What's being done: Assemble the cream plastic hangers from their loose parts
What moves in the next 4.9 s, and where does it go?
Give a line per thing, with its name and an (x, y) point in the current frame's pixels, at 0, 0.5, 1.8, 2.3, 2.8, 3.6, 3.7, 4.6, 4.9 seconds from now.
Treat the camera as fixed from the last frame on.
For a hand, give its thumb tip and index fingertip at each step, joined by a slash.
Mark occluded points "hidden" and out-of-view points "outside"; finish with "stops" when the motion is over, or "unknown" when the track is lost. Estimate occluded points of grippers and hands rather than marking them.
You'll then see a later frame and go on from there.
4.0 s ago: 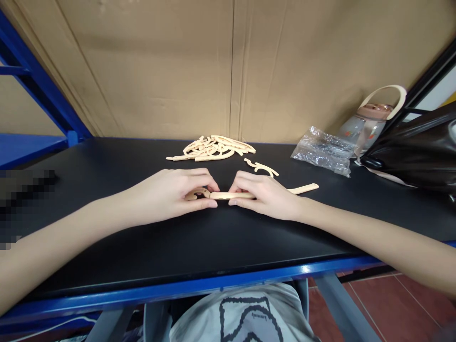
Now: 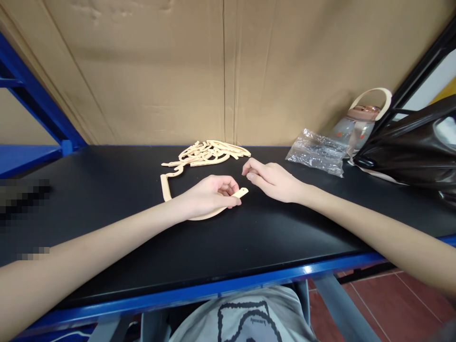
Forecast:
cream plastic hanger: (196, 218) (197, 219) (202, 221) (205, 219) (174, 205) (173, 204) (172, 204) (174, 204) (176, 203)
notched cream hanger end piece: hidden (249, 182) (249, 186) (246, 189) (247, 190) (247, 193) (252, 194) (257, 200) (258, 200)
right hand: (248, 175)/(246, 178) (246, 183)/(245, 186) (246, 186)/(249, 189) (249, 189)/(249, 189) (246, 192)/(251, 192) (244, 191)/(246, 192) (247, 191)/(244, 189) (249, 199)/(248, 198) (253, 200)/(250, 199)

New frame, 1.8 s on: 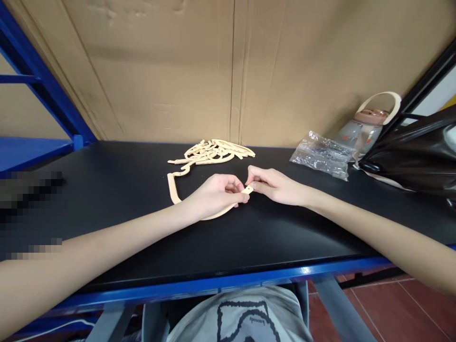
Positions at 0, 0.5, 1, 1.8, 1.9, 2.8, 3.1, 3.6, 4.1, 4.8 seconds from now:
cream plastic hanger: (207, 218) (210, 216) (180, 201) (179, 200) (178, 200) (180, 200) (182, 199) (183, 199) (183, 199) (188, 193)
notched cream hanger end piece: (255, 184) (253, 187) (253, 188) (254, 190) (259, 191) (263, 196) (265, 198) (265, 194) (261, 196) hidden
right hand: (250, 186)/(253, 188) (252, 189)/(253, 189) (250, 191)/(254, 192) (248, 190)/(250, 191) (251, 190)/(248, 188) (253, 198)/(251, 197) (256, 199)/(254, 198) (256, 200)/(255, 199) (249, 194)/(255, 197) (248, 192)/(260, 203)

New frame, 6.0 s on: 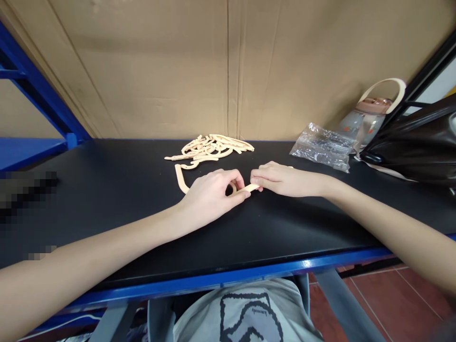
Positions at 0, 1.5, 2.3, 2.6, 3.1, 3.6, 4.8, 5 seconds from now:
cream plastic hanger: (185, 189) (239, 166) (236, 167) (240, 170) (243, 165) (243, 164) (254, 161) (257, 160)
notched cream hanger end piece: (261, 185) (303, 177) (299, 189) (305, 191) (306, 183) (304, 182) (317, 189) (320, 188)
left hand: (249, 192)/(241, 193) (204, 182)/(225, 168) (202, 179)/(211, 174) (222, 178)/(214, 184) (213, 163)/(215, 162) (212, 160)/(212, 158) (244, 141)/(249, 137) (243, 141)/(244, 148)
right hand: (252, 181)/(263, 192) (293, 176)/(301, 180) (271, 182)/(280, 183) (270, 186)/(288, 184) (272, 177)/(293, 178) (273, 175)/(288, 176) (283, 181)/(300, 183) (288, 180)/(303, 182)

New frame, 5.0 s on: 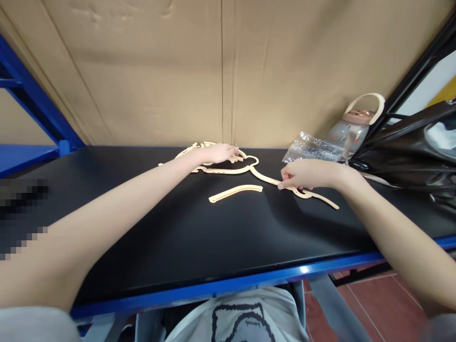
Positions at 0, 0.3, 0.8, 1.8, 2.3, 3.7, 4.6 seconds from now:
cream plastic hanger: (251, 168) (247, 168) (248, 168) (226, 161) stops
curved cream hanger arm: hidden (232, 149) (238, 142) (228, 205) stops
cream hanger hook: hidden hidden hidden hidden hidden (175, 177) (217, 186)
left hand: (238, 149)/(240, 156) (225, 152)/(223, 157) (234, 141)/(235, 143) (209, 157)/(212, 159) unknown
right hand: (281, 187)/(295, 189) (279, 182)/(295, 184) (278, 184)/(294, 185) (254, 168)/(264, 170) stops

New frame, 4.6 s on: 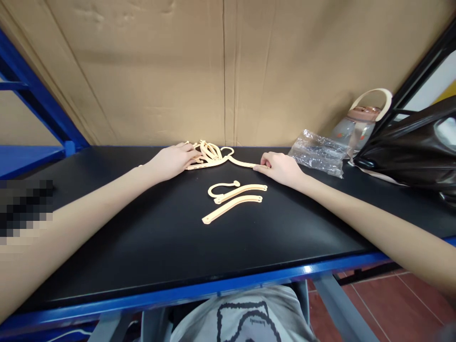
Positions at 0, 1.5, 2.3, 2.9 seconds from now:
curved cream hanger arm: (241, 190) (241, 190) (241, 191) (232, 196)
left hand: (197, 160)/(200, 159) (187, 120)/(190, 125) (228, 174)/(228, 175) (234, 185)/(234, 186)
right hand: (256, 167)/(264, 168) (255, 167)/(263, 167) (244, 200)/(248, 188) (240, 197)/(241, 197)

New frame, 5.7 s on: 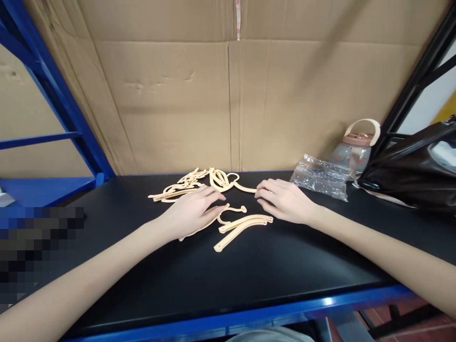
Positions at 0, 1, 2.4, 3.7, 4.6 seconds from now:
curved cream hanger arm: (245, 219) (245, 219) (245, 219) (243, 211) (235, 212)
curved cream hanger arm: (239, 229) (239, 229) (239, 229) (243, 218) (235, 218)
notched cream hanger end piece: (203, 226) (212, 218) hidden (211, 203) (221, 227)
right hand: (260, 199)/(257, 198) (258, 214)/(254, 214) (258, 212)/(254, 215) (259, 206)/(260, 208) (251, 221)/(251, 222)

